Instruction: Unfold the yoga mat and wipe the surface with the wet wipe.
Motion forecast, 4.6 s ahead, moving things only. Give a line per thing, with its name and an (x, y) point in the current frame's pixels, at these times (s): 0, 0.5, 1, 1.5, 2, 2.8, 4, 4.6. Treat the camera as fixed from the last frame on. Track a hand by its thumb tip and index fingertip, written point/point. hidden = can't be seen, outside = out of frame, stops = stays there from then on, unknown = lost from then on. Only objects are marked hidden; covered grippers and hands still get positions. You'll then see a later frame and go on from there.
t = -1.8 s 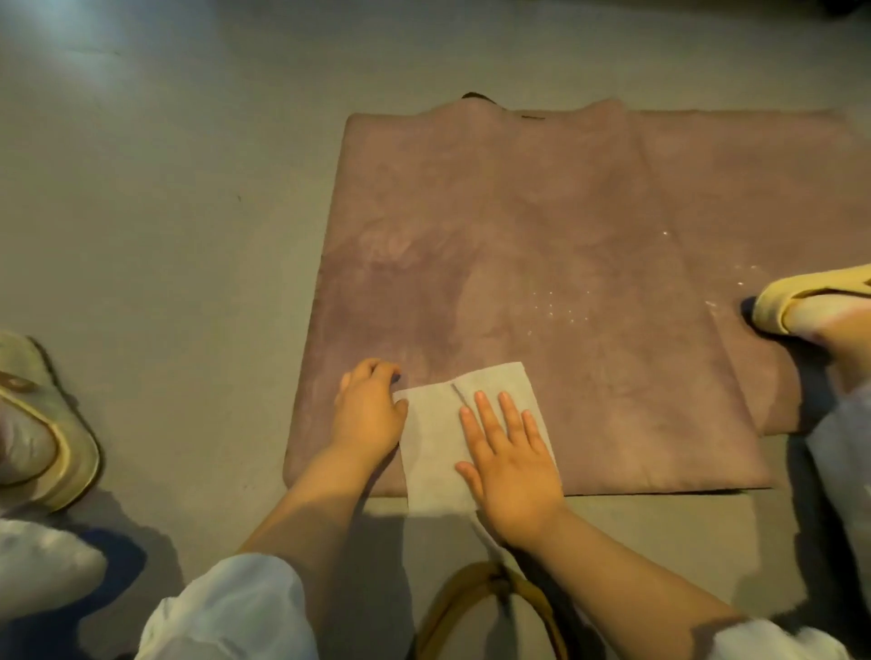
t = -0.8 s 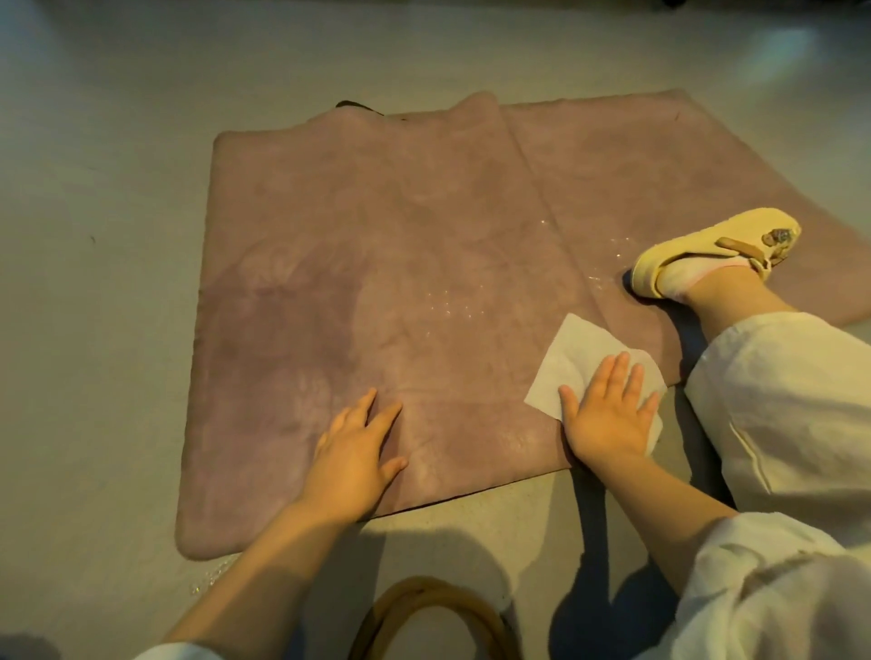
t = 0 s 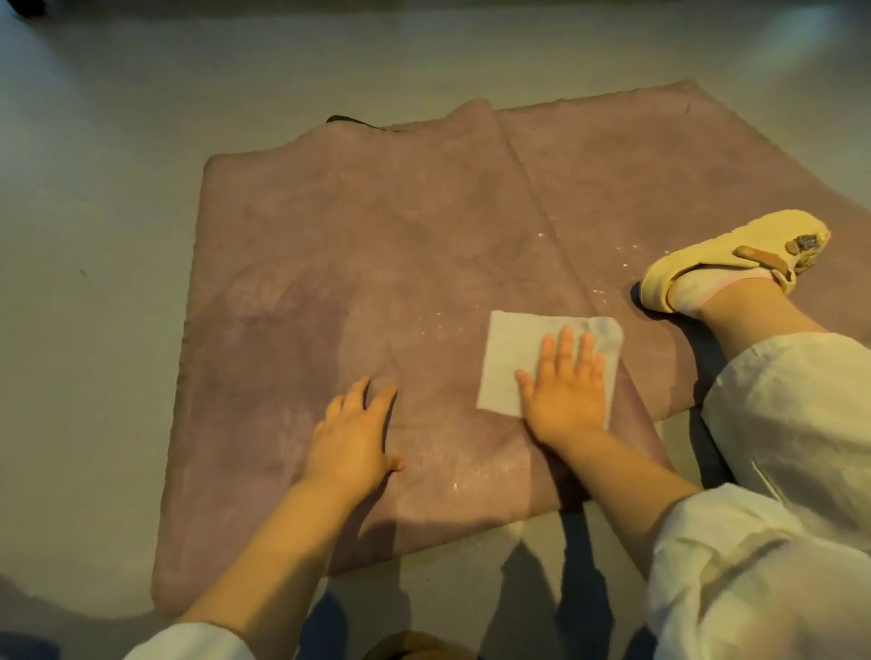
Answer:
white wet wipe: (544, 365) (507, 355) (366, 427) (355, 302) (397, 422) (521, 307) (536, 269) (519, 334)
left hand: (408, 453)/(392, 375) (401, 455)/(383, 380) (311, 449)/(276, 386) (309, 459)/(284, 388) (306, 457)/(289, 389) (299, 461)/(344, 356) (296, 454)/(349, 358) (296, 461)/(342, 361)
right hand: (525, 363)/(554, 330) (479, 359)/(493, 325) (337, 442)/(342, 400) (326, 316)/(333, 276) (359, 430)/(378, 410) (492, 305)/(502, 274) (523, 265)/(537, 235) (488, 327)/(511, 297)

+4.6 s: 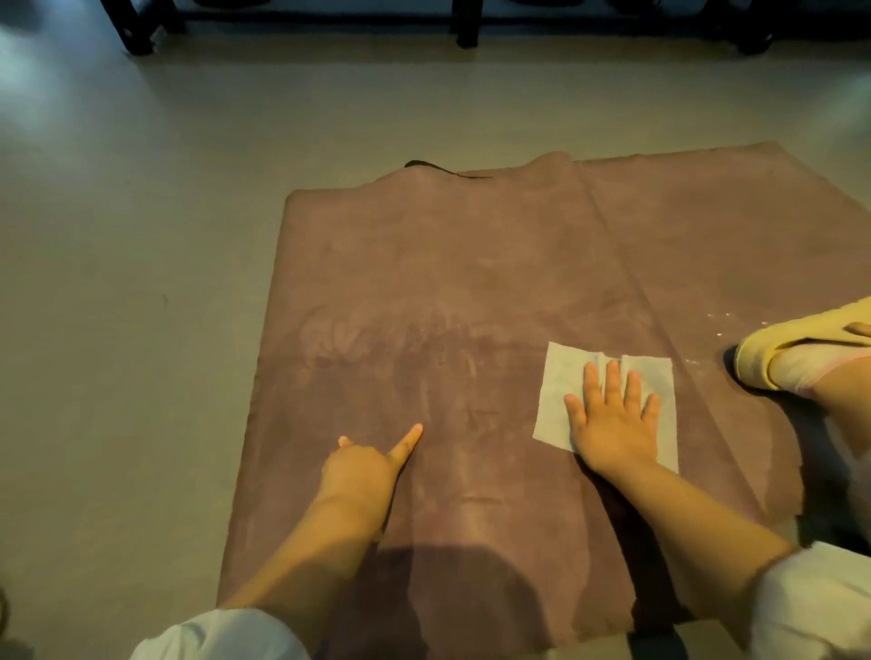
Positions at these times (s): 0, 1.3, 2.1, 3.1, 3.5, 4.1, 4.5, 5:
pink yoga mat: (524, 354) (524, 354) (524, 354) (479, 379) (419, 414) (475, 377) stops
white wet wipe: (607, 404) (303, 396) (479, 385) (440, 456) (325, 541) (437, 472) (534, 432) (511, 320)
left hand: (365, 528)/(418, 418) (370, 489)/(378, 452) (378, 522)/(392, 432) (216, 459)/(198, 474) (69, 554)/(47, 568) (349, 502)/(320, 422) (444, 554)/(430, 434) (444, 552)/(437, 437)
right hand: (573, 393)/(597, 362) (265, 408)/(257, 373) (472, 388)/(484, 350) (396, 471)/(435, 413) (266, 578)/(326, 523) (403, 494)/(446, 422) (507, 439)/(542, 404) (497, 333)/(522, 289)

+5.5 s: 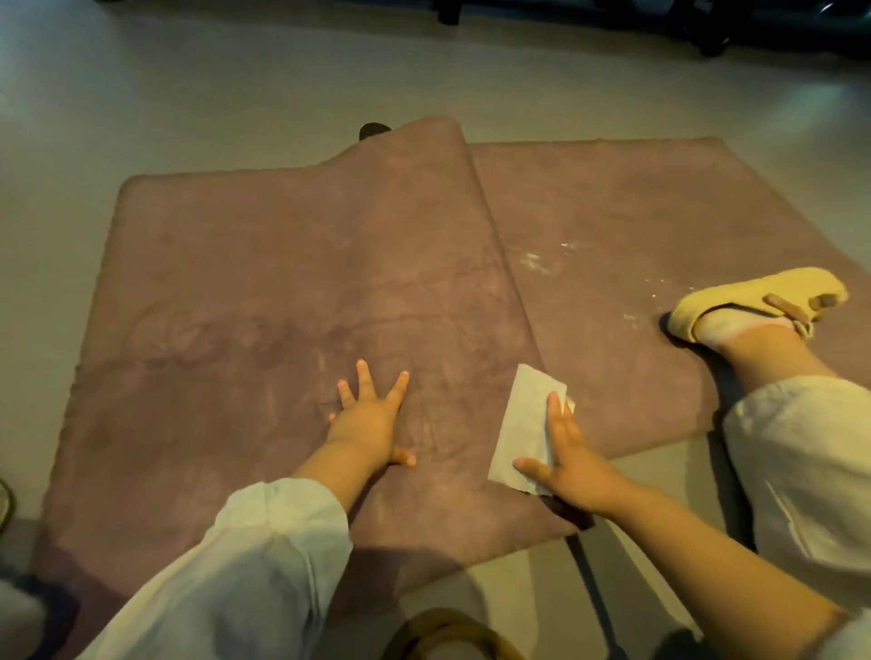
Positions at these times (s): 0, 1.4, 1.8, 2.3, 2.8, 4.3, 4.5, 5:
pink yoga mat: (456, 320) (441, 344) (410, 339) (389, 336) (391, 342) (429, 353) (408, 353) (362, 334)
white wet wipe: (531, 429) (285, 527) (192, 553) (297, 467) (315, 485) (343, 538) (330, 532) (167, 522)
left hand: (412, 460)/(404, 368) (249, 347)/(261, 377) (114, 412)/(111, 400) (124, 414)/(105, 371) (231, 635)/(288, 522) (285, 583)/(320, 490) (291, 586)/(300, 495) (89, 454)/(65, 401)
right hand: (510, 463)/(555, 386) (315, 546)/(261, 468) (228, 549)/(162, 485) (294, 516)/(292, 416) (308, 548)/(288, 470) (367, 569)/(347, 536) (329, 574)/(312, 492) (159, 656)/(149, 491)

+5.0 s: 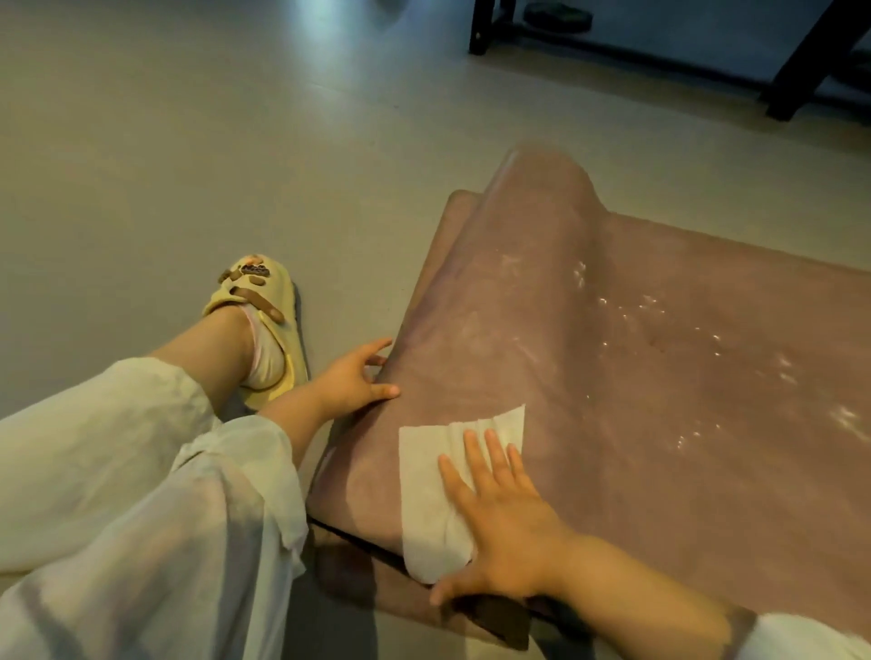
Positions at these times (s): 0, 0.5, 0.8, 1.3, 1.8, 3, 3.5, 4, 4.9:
pink yoga mat: (640, 401) (608, 383) (598, 385) (588, 330) (565, 365) (608, 401) (610, 402) (637, 403) (637, 403)
white wet wipe: (452, 483) (500, 294) (463, 292) (479, 302) (412, 347) (395, 444) (439, 386) (542, 385) (541, 378)
left hand: (400, 392)/(392, 343) (401, 408)/(385, 384) (402, 402)/(389, 383) (377, 400)/(386, 386) (344, 365)/(360, 367) (382, 355)/(407, 337) (398, 349)/(409, 332) (445, 435)/(458, 351) (469, 427)/(486, 345)
right hand: (428, 594)/(437, 447) (477, 306)/(493, 274) (440, 302)/(449, 269) (459, 314)/(471, 279) (371, 368)/(368, 337) (405, 485)/(372, 441) (408, 414)/(409, 361) (518, 396)/(527, 354) (507, 382)/(521, 345)

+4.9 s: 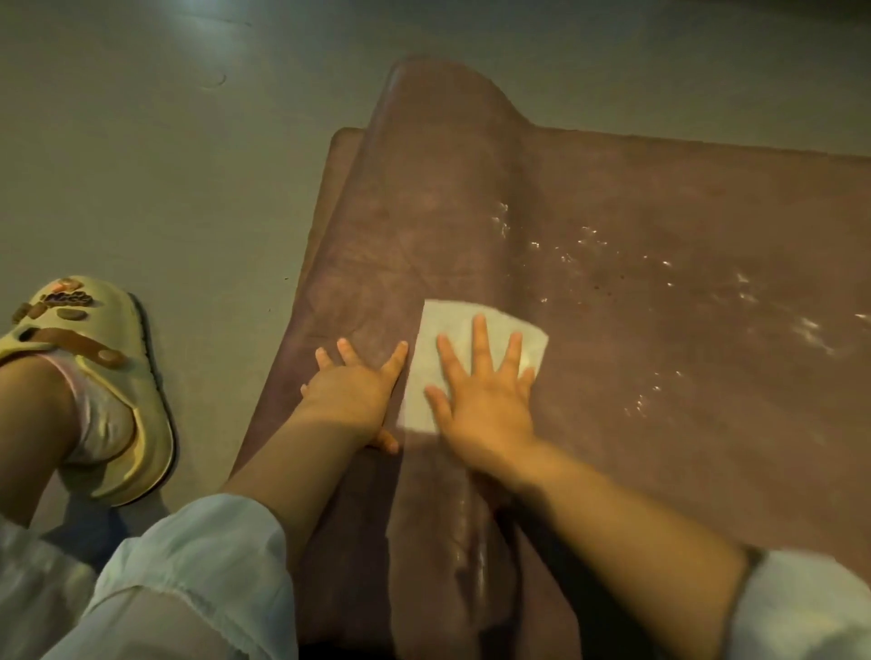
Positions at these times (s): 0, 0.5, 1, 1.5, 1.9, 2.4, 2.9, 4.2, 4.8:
white wet wipe: (471, 365) (485, 280) (453, 506) (467, 296) (386, 525) (537, 479) (568, 468) (518, 553) (706, 533)
left hand: (394, 443)/(400, 333) (393, 444)/(403, 333) (397, 443)/(396, 330) (390, 429)/(377, 340) (346, 342)/(352, 309) (490, 364)/(486, 320) (488, 380)/(484, 346) (461, 364)/(464, 339) (723, 387)/(708, 392)
right hand: (430, 379)/(441, 326) (451, 293)/(475, 243) (398, 537)/(412, 469) (427, 314)/(444, 267) (305, 598)/(275, 527) (473, 480)/(498, 413) (514, 461)/(524, 410) (469, 566)/(483, 485) (722, 513)/(655, 464)

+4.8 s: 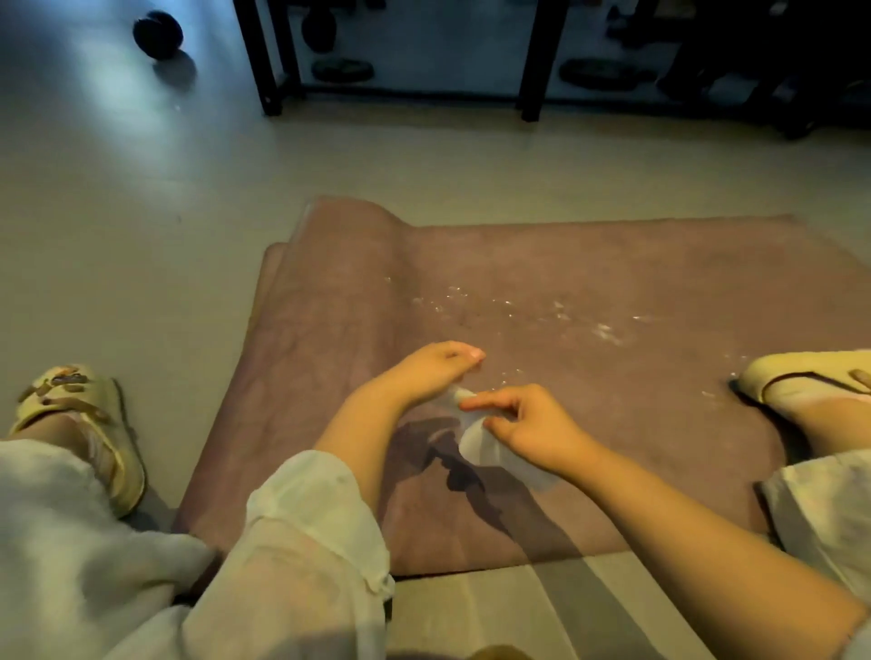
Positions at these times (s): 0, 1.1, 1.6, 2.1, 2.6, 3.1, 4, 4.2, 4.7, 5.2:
pink yoga mat: (544, 361) (544, 361) (544, 361) (544, 361) (544, 361) (544, 361) (544, 361) (544, 361) (536, 370) (534, 387)
white wet wipe: (490, 438) (488, 413) (466, 460) (460, 464) (463, 487) (501, 484) (665, 470) (547, 477) (534, 491) (539, 512)
left hand: (477, 350)/(485, 360) (458, 364)/(462, 381) (405, 419)/(425, 430) (405, 430)/(411, 402) (401, 429)/(411, 405) (415, 443)/(427, 418) (485, 535)/(470, 496) (491, 605)/(490, 552) (486, 543)/(468, 532) (485, 556)/(469, 549)
right hand: (493, 421)/(455, 403) (502, 445)/(505, 390) (513, 501)/(489, 498) (446, 482)/(432, 439) (473, 499)/(481, 473) (513, 473)/(535, 441) (649, 481)/(679, 455) (519, 489)/(536, 463) (520, 582)/(522, 480) (569, 559)/(527, 506)

